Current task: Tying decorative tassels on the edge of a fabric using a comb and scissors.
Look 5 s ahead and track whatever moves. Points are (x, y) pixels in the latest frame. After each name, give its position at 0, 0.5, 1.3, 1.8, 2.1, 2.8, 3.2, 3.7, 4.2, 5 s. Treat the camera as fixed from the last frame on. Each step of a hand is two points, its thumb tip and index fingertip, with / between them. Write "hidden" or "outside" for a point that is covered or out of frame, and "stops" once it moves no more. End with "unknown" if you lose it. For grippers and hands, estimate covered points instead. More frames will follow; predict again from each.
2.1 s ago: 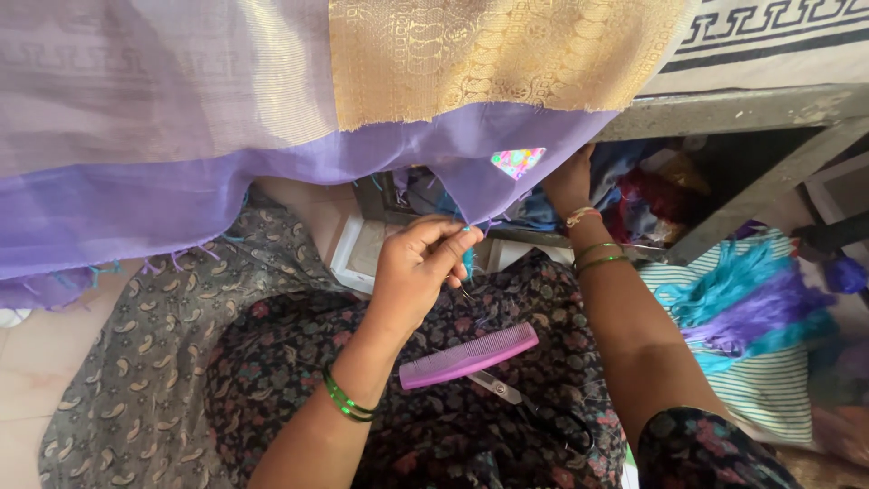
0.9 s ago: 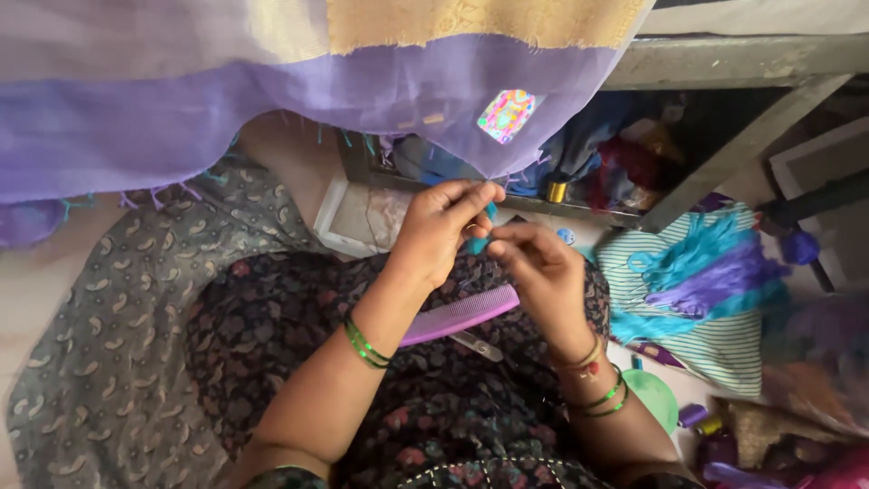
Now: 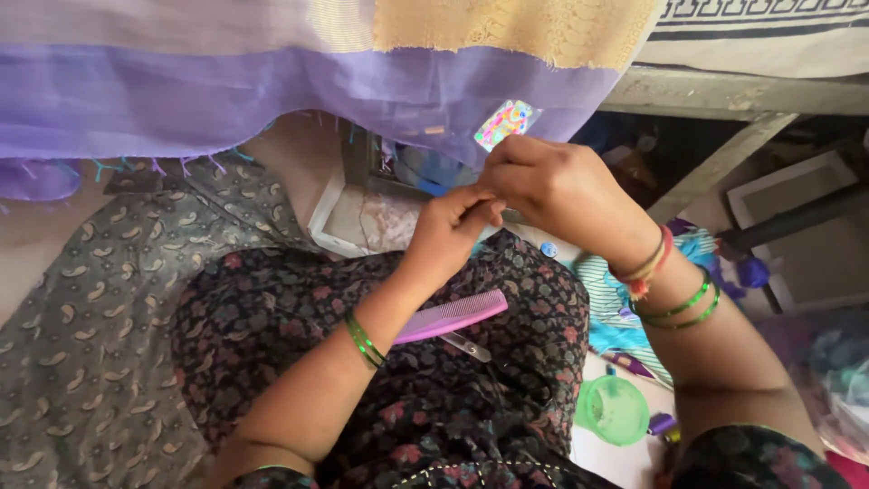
purple and gold saree: (339, 71) (330, 76) (352, 69) (340, 72) (351, 66) (344, 67) (351, 67) (366, 72) (361, 75) (357, 76)
turquoise thread bundle: (477, 247) (486, 230) (503, 200) (484, 231) (473, 248) (469, 205) (480, 225) (504, 218) (499, 247) (510, 200)
left hand: (498, 208)/(505, 203) (496, 207)/(497, 193) (501, 206)/(501, 200) (491, 204)/(496, 192) (506, 212)/(507, 207) (494, 205)/(492, 193) (505, 205)/(502, 198) (520, 222)/(507, 210) stops
right hand: (498, 192)/(493, 182) (498, 169)/(492, 165) (544, 232)/(529, 221) (501, 171)/(497, 169) (519, 206)/(520, 187) (502, 182)/(491, 176) (526, 184)/(523, 166) (532, 206)/(527, 205) (522, 206)/(521, 207) (525, 208)/(534, 205)

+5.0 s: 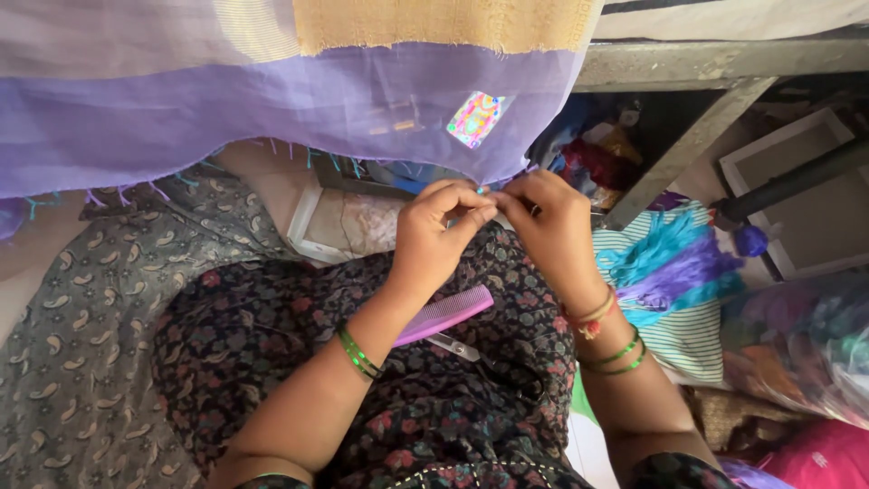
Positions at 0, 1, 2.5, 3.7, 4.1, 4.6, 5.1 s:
turquoise thread bundle: (482, 192) hidden (473, 227) (473, 229) (463, 226) (468, 251) (482, 222)
thin gold thread: (489, 197) (471, 204) (489, 197) (480, 192) (488, 199) (499, 208) (491, 201)
left hand: (490, 210)/(483, 203) (477, 201)/(472, 202) (473, 196)/(470, 192) (471, 198)/(472, 195) (473, 202)/(466, 197) (489, 214)/(485, 207) (473, 186)/(472, 189)
right hand: (498, 198)/(507, 195) (497, 203)/(491, 191) (516, 208)/(496, 196) (489, 193)/(485, 173) (490, 200)/(481, 184) (511, 208)/(510, 201) (510, 199)/(520, 201)

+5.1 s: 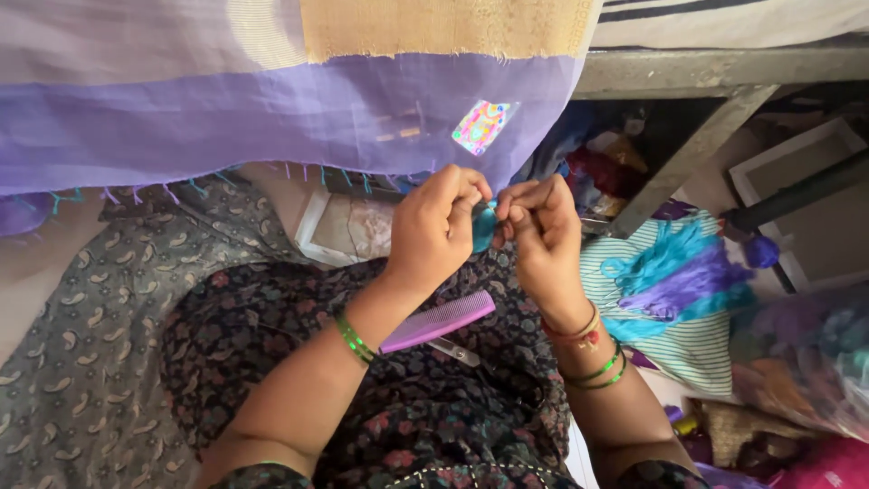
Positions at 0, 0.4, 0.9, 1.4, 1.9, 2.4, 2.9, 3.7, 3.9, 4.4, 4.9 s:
black-handled scissors: (481, 363) (481, 363) (480, 362) (536, 382) (561, 300) (551, 280) (595, 258) (542, 195) (540, 197) (535, 201) (539, 282)
turquoise thread bundle: (482, 228) (466, 236) (479, 196) (472, 206) (465, 231) (463, 234) (466, 194) (475, 204) (473, 208) (475, 209) (425, 230)
thin gold thread: (492, 208) (486, 228) (479, 215) (472, 201) (465, 187) (465, 192) hidden hidden hidden hidden hidden
left hand: (474, 193)/(472, 195) (475, 223)/(472, 218) (479, 213)/(472, 212) (490, 207)/(479, 201) (457, 197)/(451, 200) (454, 204)/(448, 206) (490, 154)/(489, 134) (480, 186)/(489, 186) (481, 189)/(488, 187) (482, 188)/(488, 187) (429, 213)/(436, 214)
right hand: (511, 206)/(521, 208) (487, 233)/(488, 230) (512, 402)/(503, 381) (573, 412)/(566, 382) (579, 365)/(586, 353) (562, 335)/(580, 328) (613, 322)/(628, 301) (606, 248)/(610, 212) (604, 244)/(601, 211) (601, 254)/(593, 221) (585, 322)/(578, 303)

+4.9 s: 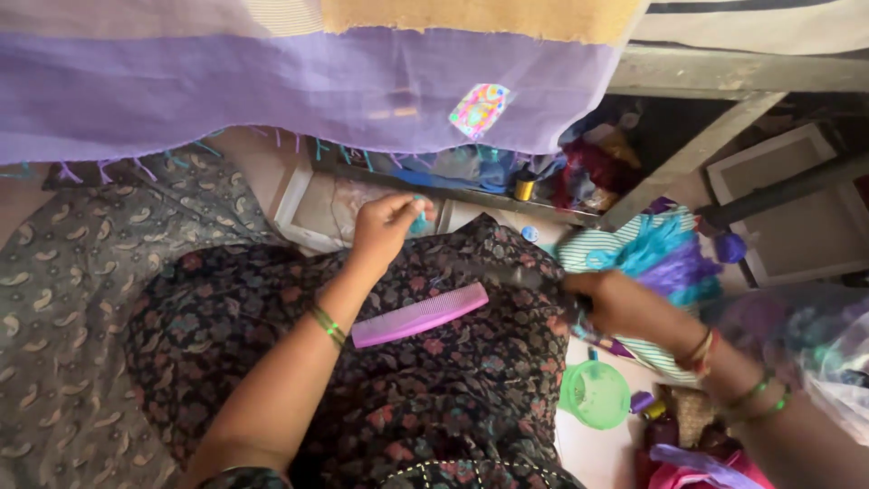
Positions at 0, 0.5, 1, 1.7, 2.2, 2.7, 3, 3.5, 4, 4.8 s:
purple and gold saree: (312, 64) (312, 64) (312, 64) (312, 64) (312, 64) (312, 64) (312, 64) (314, 61) (317, 71) (324, 81)
black-handled scissors: (532, 278) (504, 376) (504, 376) (504, 376) (504, 376) (504, 376) (504, 376) hidden hidden hidden
turquoise thread bundle: (418, 221) (450, 254) (411, 213) hidden hidden (402, 276) (560, 270) (563, 265) (532, 259) (502, 226)
long metal needle: hidden (471, 280) (481, 235) hidden hidden hidden (657, 264) (594, 240) (597, 228) (602, 204)
left hand: (422, 204)/(429, 206) (449, 224)/(466, 224) (347, 182)/(366, 183) (423, 264)/(422, 242) (402, 281)/(391, 277) (487, 300)/(471, 298) (450, 300)/(434, 298) (477, 162)/(484, 159) (485, 194)/(484, 192) (497, 234)/(499, 223)
right hand: (574, 318)/(568, 299) (491, 329)/(484, 288) (490, 246)/(484, 243) (407, 239)/(414, 232) (685, 189)/(681, 186) (532, 248)/(532, 247) (738, 228)/(723, 235) (605, 243)/(600, 235) (533, 234)/(533, 224) (539, 224)/(523, 206)

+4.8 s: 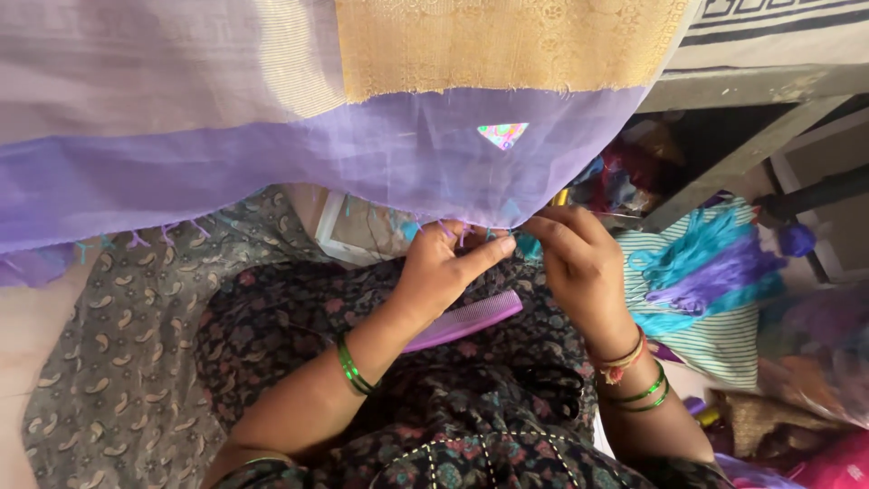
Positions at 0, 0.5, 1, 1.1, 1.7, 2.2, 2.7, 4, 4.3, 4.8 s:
turquoise thread bundle: (509, 239) (509, 238) (507, 238) (507, 243) (505, 277) (513, 278) (511, 274) (494, 303) (525, 253) (533, 257)
long metal needle: (611, 213) (607, 215) (602, 217) (595, 216) (583, 231) (566, 234) (556, 231) (563, 241) (570, 246) (580, 250)
left hand: (506, 246)/(508, 235) (506, 249)/(506, 234) (507, 250)/(506, 237) (506, 250)/(501, 240) (520, 236)/(524, 213) (535, 240)/(550, 228) (531, 228)/(539, 226) (534, 253)/(520, 254) (542, 263)/(549, 246) (546, 274)/(551, 260)
right hand: (548, 235)/(529, 219) (546, 234)/(527, 220) (543, 236)/(526, 220) (532, 239)/(529, 224) (548, 251)/(551, 238) (577, 231)/(583, 221) (571, 217)/(583, 217) (588, 233)/(611, 237) (598, 230)/(608, 229) (619, 242)/(630, 240)

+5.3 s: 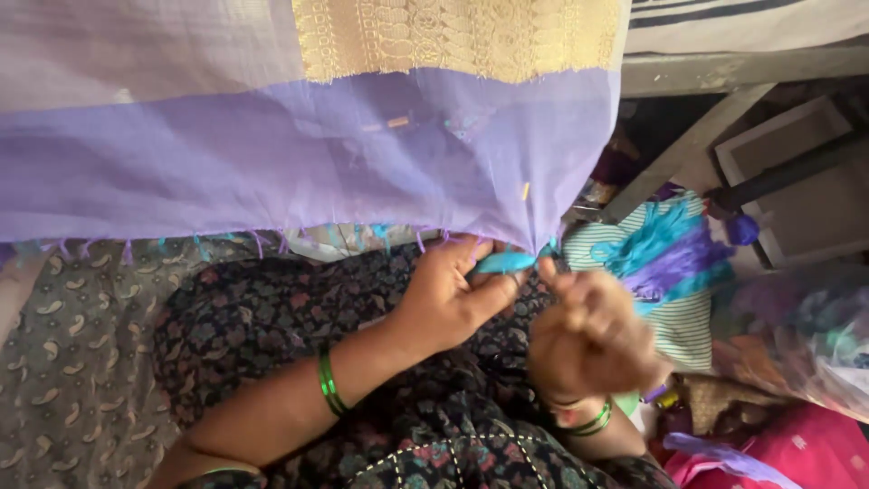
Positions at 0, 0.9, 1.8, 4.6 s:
purple and gold saree: (312, 106) (297, 123) (295, 131) (279, 121)
turquoise thread bundle: (505, 262) (492, 254) (491, 253) (532, 332)
long metal needle: (552, 247) (552, 251) (538, 258) (609, 449)
left hand: (517, 280)/(525, 264) (495, 291)/(492, 276) (481, 263)/(494, 267) (475, 245)/(470, 186)
right hand: (576, 289)/(599, 297) (556, 239)/(580, 247) (541, 247)/(561, 254) (635, 447)/(618, 429)

